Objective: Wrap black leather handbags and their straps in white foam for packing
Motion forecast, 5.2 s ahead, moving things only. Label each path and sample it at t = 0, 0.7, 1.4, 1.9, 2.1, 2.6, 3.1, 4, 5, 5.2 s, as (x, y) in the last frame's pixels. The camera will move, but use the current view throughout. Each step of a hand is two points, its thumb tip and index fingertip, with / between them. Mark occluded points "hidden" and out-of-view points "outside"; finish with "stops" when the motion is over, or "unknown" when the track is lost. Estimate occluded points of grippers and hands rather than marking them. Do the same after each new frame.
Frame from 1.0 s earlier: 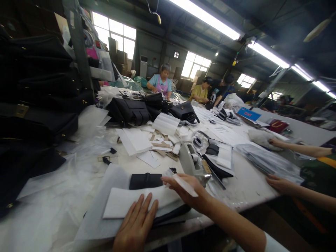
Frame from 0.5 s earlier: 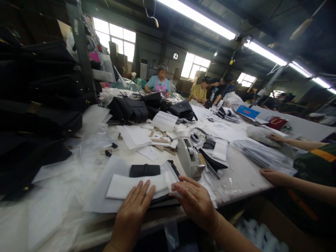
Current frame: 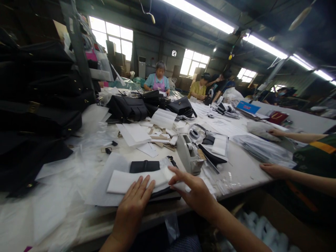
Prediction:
translucent white wrapping strip: (170, 175) (168, 183) (168, 179) (170, 182) (171, 190) (177, 195) (173, 189) (172, 187) (173, 199) (172, 197)
left hand: (143, 195)/(154, 182) (143, 195)/(154, 181) (142, 195)/(154, 182) (140, 195)/(154, 183) (146, 206)/(154, 185) (161, 183)/(159, 180) (165, 196)/(174, 185) (164, 195)/(174, 184) (165, 206)/(173, 183) (166, 204)/(172, 178)
right hand: (177, 185)/(171, 169) (176, 186)/(164, 180) (173, 191)/(166, 192) (180, 194)/(170, 193) (179, 198)/(170, 198) (181, 201)/(171, 200) (170, 161)/(165, 159) (172, 160)/(169, 153) (177, 194)/(171, 186) (173, 189)/(170, 186)

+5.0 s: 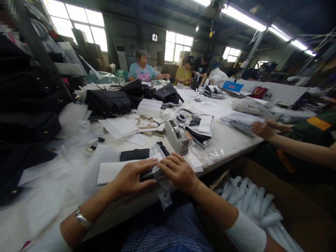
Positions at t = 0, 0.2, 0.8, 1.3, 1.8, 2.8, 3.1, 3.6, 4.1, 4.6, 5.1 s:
translucent white wrapping strip: (160, 175) (160, 174) (158, 168) (156, 163) (156, 163) (162, 173) (161, 185) (163, 188) (163, 187) (162, 188) (165, 191)
left hand: (154, 182)/(160, 162) (155, 180)/(158, 158) (150, 174)/(158, 162) (150, 174)/(157, 162) (151, 175)/(158, 162) (152, 177)/(160, 170) (151, 175)/(159, 169) (151, 174)/(160, 169) (151, 179)/(160, 169) (151, 173)/(157, 170) (154, 178)/(158, 173)
right hand: (163, 171)/(157, 165) (160, 167)/(158, 166) (160, 173)/(158, 163) (160, 168)/(159, 165) (161, 166)/(158, 164) (168, 193)/(160, 191) (168, 201)/(161, 198) (171, 212)/(164, 208) (175, 203)/(165, 201) (173, 219)/(165, 214) (175, 219)/(167, 215)

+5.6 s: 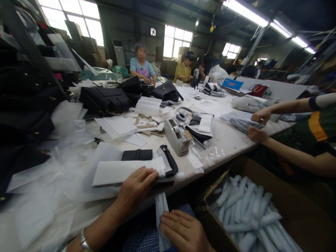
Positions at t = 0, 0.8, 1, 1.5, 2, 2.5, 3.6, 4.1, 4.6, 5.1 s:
translucent white wrapping strip: (161, 195) (156, 166) (155, 163) (154, 164) (156, 165) (158, 164) stops
piece of clear tape: hidden hidden hidden hidden hidden hidden (180, 132) (184, 131) (186, 146) (164, 162)
left hand: (155, 181)/(158, 175) (151, 180)/(157, 176) (149, 178)/(155, 173) (147, 184)/(153, 170) (149, 170)/(149, 162) (151, 175)/(158, 171) (156, 183)/(161, 171) stops
right hand: (169, 234)/(161, 229) (160, 165)/(158, 170) (157, 165)/(153, 165) (156, 163)/(152, 158) (156, 164)/(153, 157) (156, 163)/(153, 154) (182, 131)/(181, 139) (187, 128)/(186, 133) (186, 144)/(187, 149) (167, 161)/(165, 164)

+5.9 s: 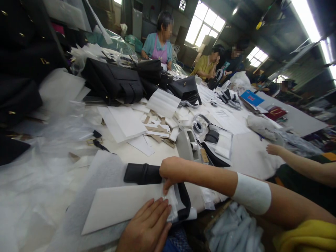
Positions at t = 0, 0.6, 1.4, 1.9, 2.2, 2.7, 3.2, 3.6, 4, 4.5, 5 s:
black handbag with white foam padding: (136, 201) (136, 201) (136, 201) (136, 201) (137, 196) (140, 176) (139, 178) (138, 181) (138, 181) (140, 179) (140, 179)
translucent white wrapping strip: (171, 199) (171, 199) (171, 199) (171, 199) (169, 194) (168, 172) (167, 176) (165, 177) (166, 176) (168, 174) (168, 174)
piece of clear tape: (166, 194) (164, 185) (164, 184) hidden hidden hidden hidden hidden hidden hidden hidden
left hand: (168, 223)/(173, 210) (165, 221)/(173, 207) (167, 222)/(173, 207) (163, 226)/(173, 211) (108, 224)/(134, 212) (110, 206)/(132, 195) (104, 198)/(133, 197) (103, 212)/(127, 202) (104, 226)/(120, 206) (104, 224)/(125, 203) (88, 234)/(111, 213)
right hand: (164, 198)/(167, 185) (163, 178)/(166, 169) (164, 180)/(160, 167) (160, 233)/(163, 206) (165, 214)/(157, 201) (168, 197)/(161, 184) (169, 196)/(161, 186) (168, 198)/(160, 188) (172, 197)/(161, 189) (130, 206)/(125, 185) (136, 196)/(126, 184)

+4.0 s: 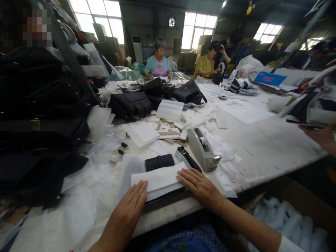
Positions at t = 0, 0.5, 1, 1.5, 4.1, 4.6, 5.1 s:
translucent white wrapping strip: hidden hidden hidden hidden (214, 120) (225, 119) (197, 175)
left hand: (139, 202)/(148, 191) (139, 202)/(151, 189) (131, 207)/(143, 194) (132, 206)/(143, 194) unknown
right hand: (190, 185)/(178, 179) (155, 192)/(149, 177) (158, 183)/(150, 175) (154, 194)/(146, 180) (218, 115)/(219, 114) (234, 111)/(233, 112) (194, 195)/(192, 199)

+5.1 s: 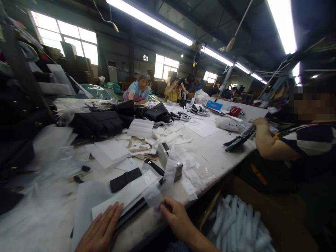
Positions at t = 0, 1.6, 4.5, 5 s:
black handbag with white foam padding: (127, 196) (118, 182) hidden hidden
translucent white wrapping strip: (150, 180) (134, 159) hidden hidden
translucent white wrapping strip: (163, 183) (134, 200) hidden hidden
translucent white wrapping strip: hidden hidden (188, 138) (192, 128)
left hand: (114, 229)/(122, 208) (94, 215)/(91, 196) unknown
right hand: (159, 204)/(159, 210) (133, 197)/(127, 194) (188, 135)/(189, 136) (193, 119)/(193, 120)

